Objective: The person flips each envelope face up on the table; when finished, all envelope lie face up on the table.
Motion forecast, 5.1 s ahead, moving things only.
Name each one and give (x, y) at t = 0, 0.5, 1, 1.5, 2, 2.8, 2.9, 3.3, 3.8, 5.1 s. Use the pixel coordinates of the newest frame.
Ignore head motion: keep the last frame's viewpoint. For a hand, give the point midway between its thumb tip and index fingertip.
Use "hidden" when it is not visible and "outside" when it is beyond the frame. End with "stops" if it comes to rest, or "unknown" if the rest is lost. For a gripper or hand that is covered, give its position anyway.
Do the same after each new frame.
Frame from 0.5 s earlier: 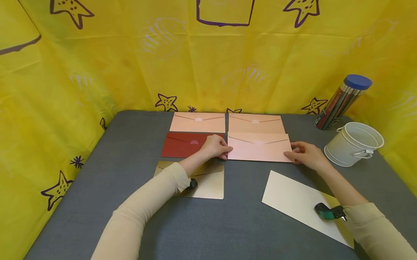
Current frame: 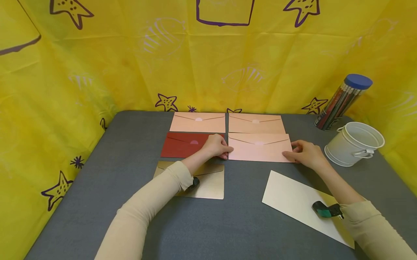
white envelope: (308, 207) (308, 207) (308, 207) (308, 207) (308, 207) (307, 206) (306, 206) (296, 203) (293, 202) (284, 184)
left hand: (229, 152) (228, 151) (228, 151) (246, 164) (266, 194) (265, 197) (266, 197) (263, 200) (259, 199) (256, 182)
right hand: (287, 149) (287, 151) (287, 152) (294, 161) (311, 199) (299, 206) (297, 205) (284, 202) (287, 205) (302, 194)

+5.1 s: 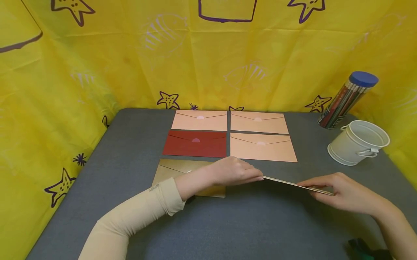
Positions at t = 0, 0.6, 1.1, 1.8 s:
white envelope: (287, 183) (280, 175) (273, 179) (269, 182)
left hand: (259, 181) (246, 154) (236, 161) (230, 166)
right hand: (305, 193) (313, 170) (303, 167) (295, 170)

